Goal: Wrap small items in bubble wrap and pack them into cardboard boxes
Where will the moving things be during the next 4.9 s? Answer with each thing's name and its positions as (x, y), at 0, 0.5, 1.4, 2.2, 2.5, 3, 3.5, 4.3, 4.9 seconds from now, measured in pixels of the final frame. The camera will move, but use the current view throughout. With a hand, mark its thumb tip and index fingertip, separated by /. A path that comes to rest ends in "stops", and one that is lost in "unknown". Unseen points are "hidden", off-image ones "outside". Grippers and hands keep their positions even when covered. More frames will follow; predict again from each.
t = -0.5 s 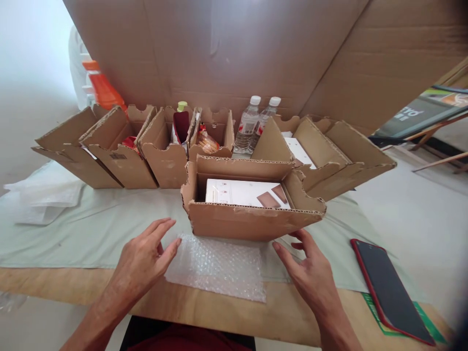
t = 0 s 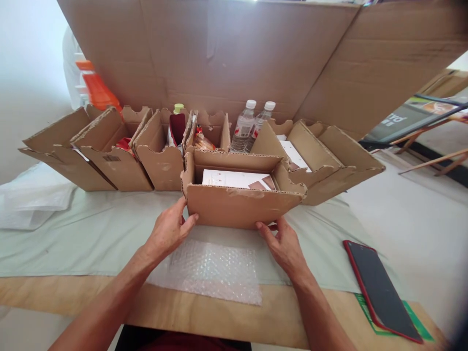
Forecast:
bubble wrap sheet: (208, 271) (208, 271) (198, 271) (165, 266) (161, 249) (159, 241) (157, 247) (155, 247) (172, 270)
left hand: (193, 215)/(190, 213) (181, 242)/(187, 225) (156, 249)/(158, 242) (147, 278)/(162, 247) (143, 287)/(158, 268) (146, 268)/(146, 236) (147, 262)/(152, 246) (140, 250)/(142, 239) (168, 273)/(170, 265)
right hand: (259, 222)/(263, 219) (265, 240)/(266, 229) (236, 260)/(238, 257) (182, 310)/(176, 302) (184, 284)/(181, 269) (177, 269)/(166, 265) (175, 263)/(167, 254) (172, 255)/(168, 250) (183, 280)/(185, 249)

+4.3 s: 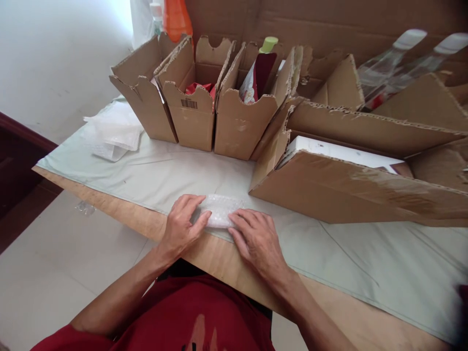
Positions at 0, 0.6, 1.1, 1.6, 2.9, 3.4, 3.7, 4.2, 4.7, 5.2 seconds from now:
open cardboard box with white carton: (355, 171) (355, 171) (353, 177) (369, 176) (336, 177) (374, 125) (376, 216) (346, 201) (334, 194) (334, 194)
bubble wrap sheet: (221, 212) (238, 240) (460, 144) hidden hidden hidden (272, 205) (304, 235) (313, 237) (313, 245)
left hand: (205, 210)/(207, 199) (235, 241)/(231, 232) (306, 167)/(322, 156) (302, 173)/(313, 171) (303, 189)/(290, 159) (290, 185)/(265, 147) (281, 253)/(270, 213) (287, 280)/(291, 234) (294, 300)/(311, 259) (279, 296)/(307, 269)
right hand: (234, 224)/(229, 218) (254, 256)/(253, 225) outside unknown

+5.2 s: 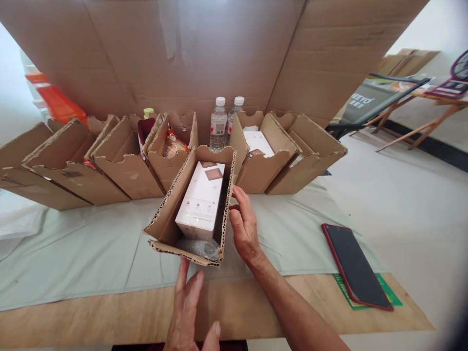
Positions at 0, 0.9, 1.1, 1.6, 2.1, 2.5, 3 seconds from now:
open cardboard box with white carton: (197, 205) (218, 154) stops
open cardboard box with snack bag: (173, 148) (173, 148) (173, 148) (169, 154) (99, 233) (169, 211) (171, 211)
left hand: (204, 313)/(199, 274) (235, 228)/(234, 200) (224, 273)/(239, 249) outside/(207, 322) outside (138, 324)/(130, 289) (127, 294)/(116, 263)
right hand: (232, 210)/(229, 187) (253, 198)/(243, 193) (232, 203)/(229, 197) (181, 159)/(176, 157) (150, 318)/(142, 293) (191, 185)/(189, 184) (193, 182)/(189, 185)

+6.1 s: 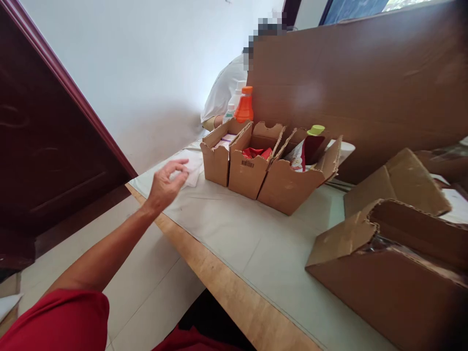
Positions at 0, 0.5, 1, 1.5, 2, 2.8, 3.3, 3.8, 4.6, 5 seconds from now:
open cardboard box with snack bag: (395, 273) (395, 273) (395, 273) (395, 273) (428, 289) outside stops
bubble wrap sheet: (181, 171) (220, 270) (316, 335) outside outside (339, 350) outside outside (281, 285) (280, 265)
left hand: (187, 173)/(188, 175) outside (250, 289)/(263, 312) (308, 288)/(320, 259) (328, 280)/(318, 272) (324, 318)/(321, 316) (311, 309)/(318, 311) (263, 277)/(272, 277) (251, 314)/(274, 307) (259, 279)/(265, 257)

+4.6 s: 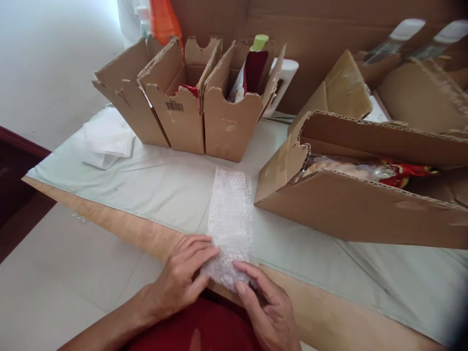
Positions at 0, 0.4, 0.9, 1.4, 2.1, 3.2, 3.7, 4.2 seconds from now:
open cardboard box with snack bag: (366, 183) (366, 183) (366, 183) (366, 183) (366, 183) (366, 183) (384, 195) (423, 192)
bubble wrap sheet: (230, 229) (228, 212) (229, 225) (228, 232) (226, 248) (394, 334) hidden hidden
left hand: (202, 267)/(220, 255) (210, 232)/(215, 209) (206, 247)/(216, 239) (208, 250)/(219, 242) (227, 258)/(228, 234) (289, 262)/(339, 229) (326, 211)/(364, 222) (286, 206)/(282, 149)
right hand: (239, 282)/(233, 265) (242, 267)/(226, 249) (239, 250)/(230, 243) (238, 256)/(227, 248) (239, 254)/(230, 248) outside unknown

